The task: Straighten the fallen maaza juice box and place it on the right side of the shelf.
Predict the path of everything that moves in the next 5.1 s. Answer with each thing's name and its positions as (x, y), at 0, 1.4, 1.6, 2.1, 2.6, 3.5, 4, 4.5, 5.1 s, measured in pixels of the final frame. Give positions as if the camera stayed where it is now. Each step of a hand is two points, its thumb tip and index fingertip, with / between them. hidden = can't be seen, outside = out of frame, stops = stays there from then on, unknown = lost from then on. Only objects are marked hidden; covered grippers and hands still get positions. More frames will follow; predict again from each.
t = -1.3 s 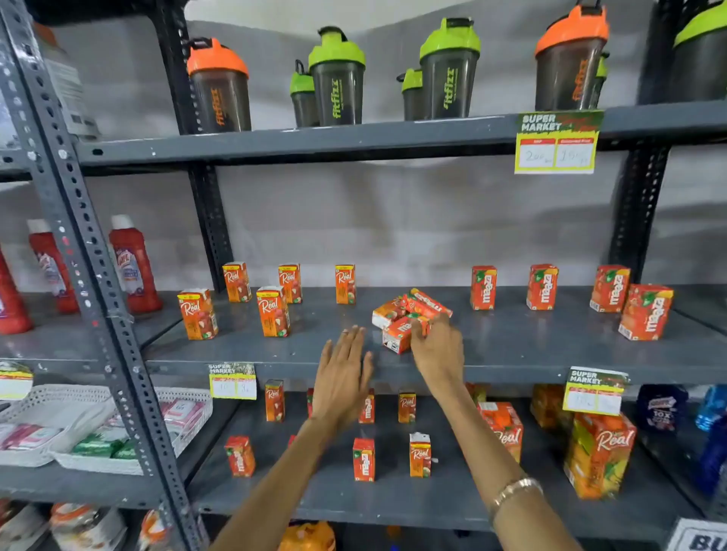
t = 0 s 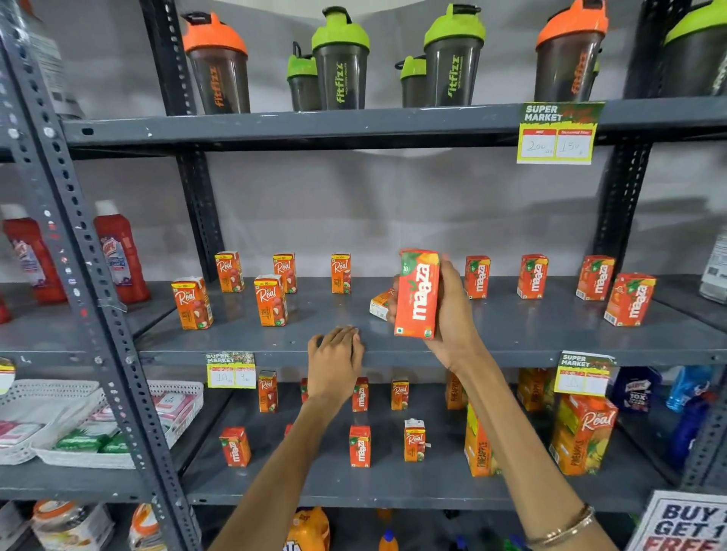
red Maaza juice box: (417, 293) (561, 301) stops
red Maaza juice box: (425, 296) (425, 296) (425, 296) (425, 296) (421, 297) (431, 290) (456, 250) (493, 311) (504, 303)
left hand: (354, 341)/(353, 333) (394, 344)/(387, 340) (395, 344)/(388, 341) (398, 345)/(387, 336) (372, 335)/(364, 333) (375, 340)/(364, 325) stops
right hand: (440, 264)/(405, 271) (567, 295)/(564, 277) (566, 294)/(568, 275) (556, 298)/(552, 286) (436, 291)/(441, 288) (450, 266)/(423, 268) (501, 217)/(422, 223) (491, 307)/(489, 288) (503, 305)/(506, 287)

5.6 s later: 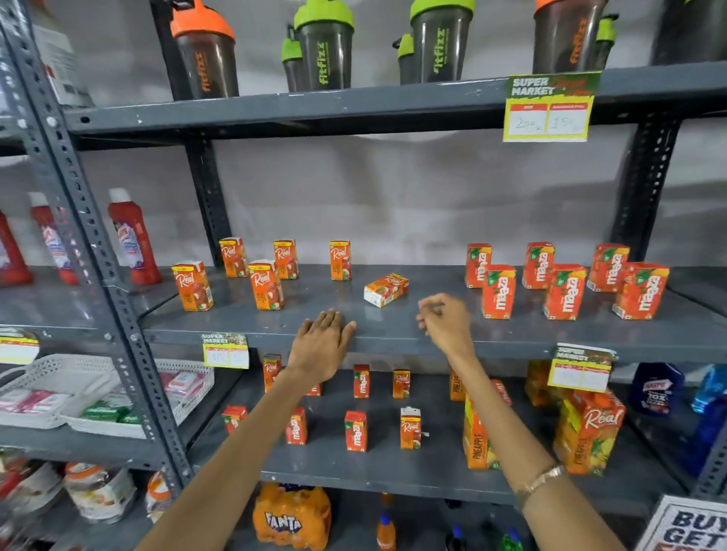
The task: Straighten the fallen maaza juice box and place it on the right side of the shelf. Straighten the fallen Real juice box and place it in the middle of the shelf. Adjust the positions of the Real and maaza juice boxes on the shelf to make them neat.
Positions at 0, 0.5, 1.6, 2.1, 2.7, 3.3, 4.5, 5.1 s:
orange Real juice box: (386, 290) (381, 289) (356, 258) (348, 247) (336, 274) (334, 284) (330, 282) (325, 284)
left hand: (350, 326)/(339, 313) (330, 324)/(322, 308) (330, 323)/(323, 310) (327, 326)/(325, 316) (324, 329)/(320, 311) (323, 330)/(321, 311) (282, 306)/(242, 292) (274, 300)/(256, 303)
right hand: (424, 309)/(418, 309) (362, 269)/(406, 288) (370, 236)/(356, 237) (361, 218)/(326, 221) (338, 262)/(333, 255) (334, 279)/(338, 268) (303, 301)/(352, 293) (306, 306)/(340, 293)

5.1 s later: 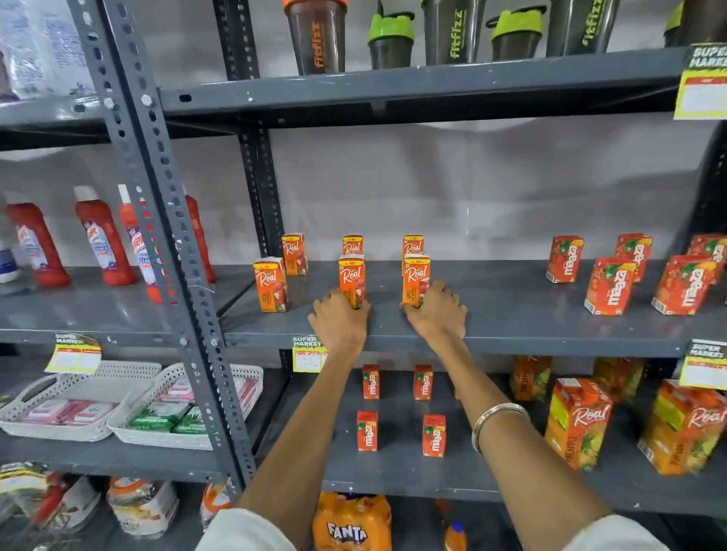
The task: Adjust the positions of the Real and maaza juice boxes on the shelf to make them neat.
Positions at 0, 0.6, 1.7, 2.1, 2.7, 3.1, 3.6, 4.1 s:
left hand: (366, 300)/(344, 303) (366, 300)/(344, 300) (370, 294)/(330, 275) (534, 300)/(520, 293) (633, 307)/(598, 299) (631, 302)/(593, 294) stops
right hand: (400, 305)/(432, 291) (399, 304)/(430, 290) (415, 295)/(443, 283) (615, 288)/(629, 279) (657, 309)/(692, 292) stops

